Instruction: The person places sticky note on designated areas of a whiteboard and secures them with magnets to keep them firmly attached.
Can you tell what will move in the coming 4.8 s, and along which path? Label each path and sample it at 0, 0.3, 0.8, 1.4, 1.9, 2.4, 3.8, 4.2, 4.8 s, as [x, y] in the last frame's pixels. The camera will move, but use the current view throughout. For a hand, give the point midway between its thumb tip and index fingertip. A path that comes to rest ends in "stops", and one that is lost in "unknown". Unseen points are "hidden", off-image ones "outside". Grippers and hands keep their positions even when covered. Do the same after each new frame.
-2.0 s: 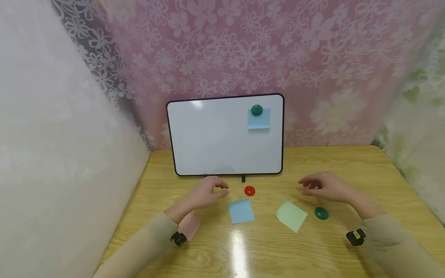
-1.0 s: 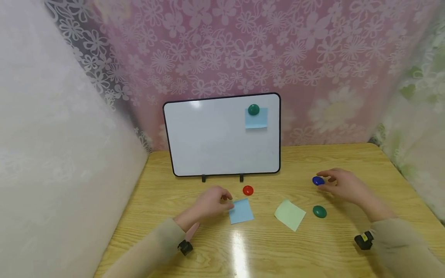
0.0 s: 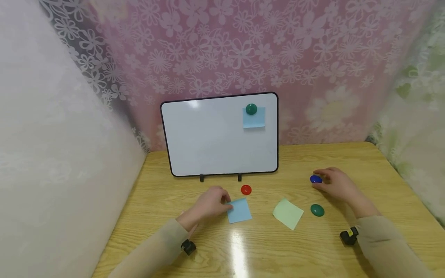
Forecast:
blue sticky note: [239, 211] [239, 211] [239, 211] [239, 211] [237, 212] [235, 212] [227, 209] [222, 208] [220, 204]
left hand: [236, 206] [235, 206] [235, 204] [235, 204] [235, 203] [234, 201] [227, 196] [226, 192] [222, 188]

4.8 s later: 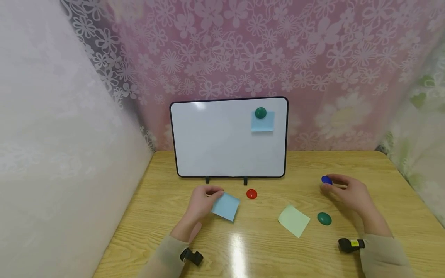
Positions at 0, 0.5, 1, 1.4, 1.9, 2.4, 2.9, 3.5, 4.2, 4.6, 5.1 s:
blue sticky note: [226, 206] [223, 205] [222, 203] [225, 197] [238, 189] [249, 183] [256, 181] [262, 175] [265, 172] [264, 170] [264, 167]
blue round magnet: [327, 181] [323, 177] [324, 178] [312, 177] [294, 176] [282, 176] [278, 174] [275, 169] [272, 165] [271, 162] [270, 160]
left hand: [228, 190] [225, 187] [224, 186] [225, 183] [236, 177] [246, 171] [253, 169] [259, 165] [261, 161] [261, 159] [261, 156]
right hand: [329, 180] [325, 177] [325, 177] [314, 176] [297, 176] [285, 176] [280, 175] [277, 169] [275, 165] [273, 163] [273, 160]

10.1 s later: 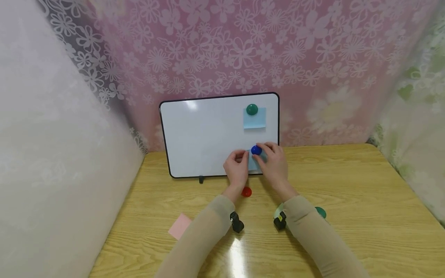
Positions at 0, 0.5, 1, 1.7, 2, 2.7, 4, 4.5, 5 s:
left hand: [252, 151] [251, 152] [250, 159] [219, 176] [207, 185] [192, 199] [188, 213] stops
right hand: [260, 150] [261, 150] [267, 157] [286, 173] [296, 180] [307, 190] [315, 206] [316, 211] [317, 214]

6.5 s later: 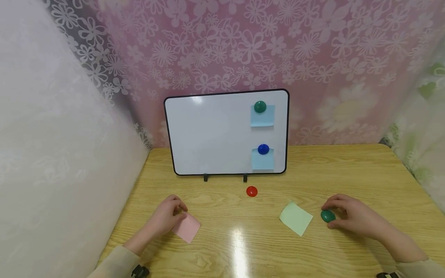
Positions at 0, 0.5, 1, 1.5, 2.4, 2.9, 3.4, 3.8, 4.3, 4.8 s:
pink sticky note: [187, 228] [187, 228] [188, 226] [190, 220] [189, 214] [189, 211] [184, 209] [186, 205] [188, 202] [192, 199]
green round magnet: [328, 216] [328, 216] [329, 215] [325, 211] [324, 207] [323, 204] [319, 199] [315, 197] [310, 198] [304, 195]
left hand: [192, 213] [191, 212] [190, 212] [188, 207] [188, 203] [187, 199] [183, 195] [184, 193] [185, 189] [188, 187]
right hand: [328, 218] [328, 218] [328, 217] [325, 212] [324, 207] [323, 205] [321, 199] [317, 197] [311, 198] [306, 195]

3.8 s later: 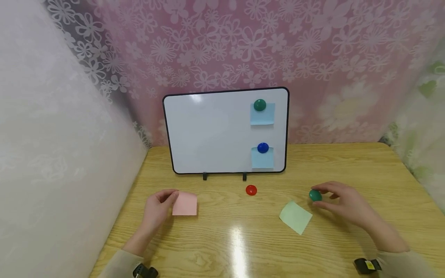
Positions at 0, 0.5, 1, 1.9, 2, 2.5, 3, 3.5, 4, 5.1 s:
pink sticky note: [185, 204] [187, 201] [192, 198] [193, 194] [193, 194] [192, 194] [193, 195] [193, 191] [195, 185] [196, 163]
green round magnet: [315, 195] [310, 197] [304, 194] [307, 189] [307, 189] [303, 191] [302, 192] [293, 188] [279, 180] [251, 156]
left hand: [183, 192] [185, 188] [187, 186] [188, 184] [188, 183] [187, 183] [188, 183] [188, 181] [191, 174] [193, 153]
right hand: [317, 196] [311, 197] [306, 194] [309, 189] [310, 189] [305, 192] [304, 192] [295, 189] [281, 180] [253, 158]

